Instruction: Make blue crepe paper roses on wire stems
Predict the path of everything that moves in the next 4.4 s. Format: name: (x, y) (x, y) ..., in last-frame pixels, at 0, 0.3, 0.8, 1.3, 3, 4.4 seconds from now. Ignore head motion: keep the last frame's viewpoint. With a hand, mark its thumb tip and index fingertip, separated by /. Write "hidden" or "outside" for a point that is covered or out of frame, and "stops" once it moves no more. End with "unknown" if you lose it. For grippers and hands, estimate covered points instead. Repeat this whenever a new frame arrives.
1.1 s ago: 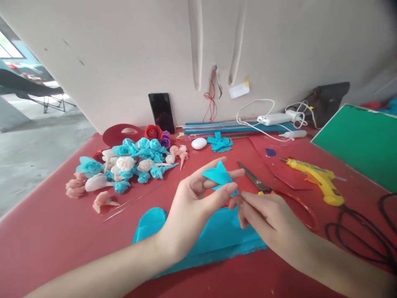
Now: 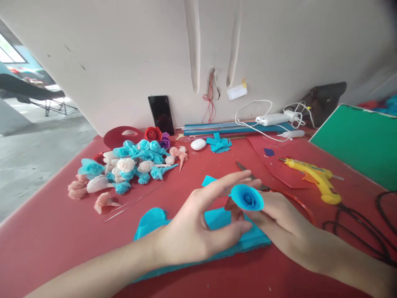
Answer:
blue crepe paper rose on wire stem: (247, 199) (249, 191) (265, 208) hidden (276, 211) (249, 181)
left hand: (247, 229)/(252, 174) (237, 211)/(249, 177) (213, 194)/(200, 237) (214, 180)/(238, 224) (265, 210)/(285, 203) (162, 104)/(155, 102)
right hand: (242, 209)/(237, 223) (244, 206)/(244, 227) (252, 209)/(240, 215) unknown

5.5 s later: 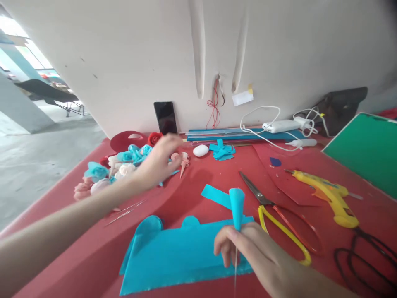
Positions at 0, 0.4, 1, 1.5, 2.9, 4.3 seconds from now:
blue crepe paper rose on wire stem: (237, 205) (222, 221) (218, 223) (217, 226) (243, 208) (253, 207)
rounded blue crepe paper petal: (190, 222) (190, 222) (190, 222) (193, 223) (234, 215) (243, 211)
left hand: (181, 154)/(187, 147) (187, 222)/(198, 216) (184, 225)/(192, 230) (188, 223)/(192, 227) (226, 205)/(240, 187) (254, 231)/(281, 227)
right hand: (228, 249)/(216, 261) (221, 244)/(216, 278) (216, 246)/(212, 277) (218, 250)/(210, 275) (240, 235)/(226, 254) (243, 230)/(245, 261)

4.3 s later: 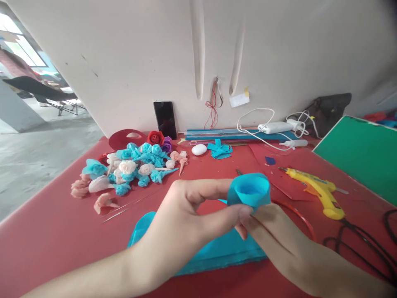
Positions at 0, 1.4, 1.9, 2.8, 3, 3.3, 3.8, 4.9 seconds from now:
blue crepe paper rose on wire stem: (251, 192) (249, 204) (247, 201) (246, 198) (246, 198) (245, 197) (245, 194) (237, 196)
rounded blue crepe paper petal: (242, 197) (246, 213) (241, 208) (238, 200) (238, 200) (237, 198) (240, 203) (234, 201)
left hand: (252, 210)/(275, 203) (235, 231)/(247, 195) (240, 224)/(253, 201) (246, 211)/(250, 217) (240, 218)/(248, 220) (241, 216)/(251, 212) (234, 208)/(250, 171) (245, 223)/(243, 180)
right hand: (242, 213)/(243, 242) (235, 225)/(220, 208) (235, 228)/(229, 240) (240, 223)/(258, 243) (243, 215)/(254, 242) (239, 224)/(269, 247) (248, 211)/(264, 241) (246, 222)/(249, 242)

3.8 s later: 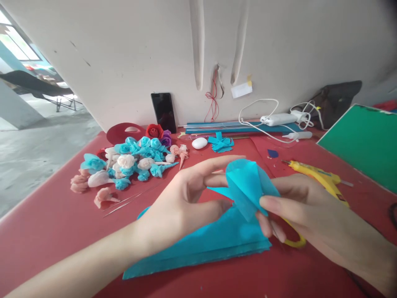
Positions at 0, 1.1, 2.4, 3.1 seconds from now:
blue crepe paper rose on wire stem: (249, 187) (241, 189) (235, 220) (252, 225)
rounded blue crepe paper petal: (244, 196) (237, 194) (242, 230) (254, 235)
left hand: (237, 201)/(255, 161) (249, 218)/(247, 172) (246, 239)/(276, 203) (244, 242)/(253, 240)
right hand: (252, 205)/(269, 236) (250, 216)/(253, 236) (259, 239)/(256, 237) (256, 238)/(255, 240)

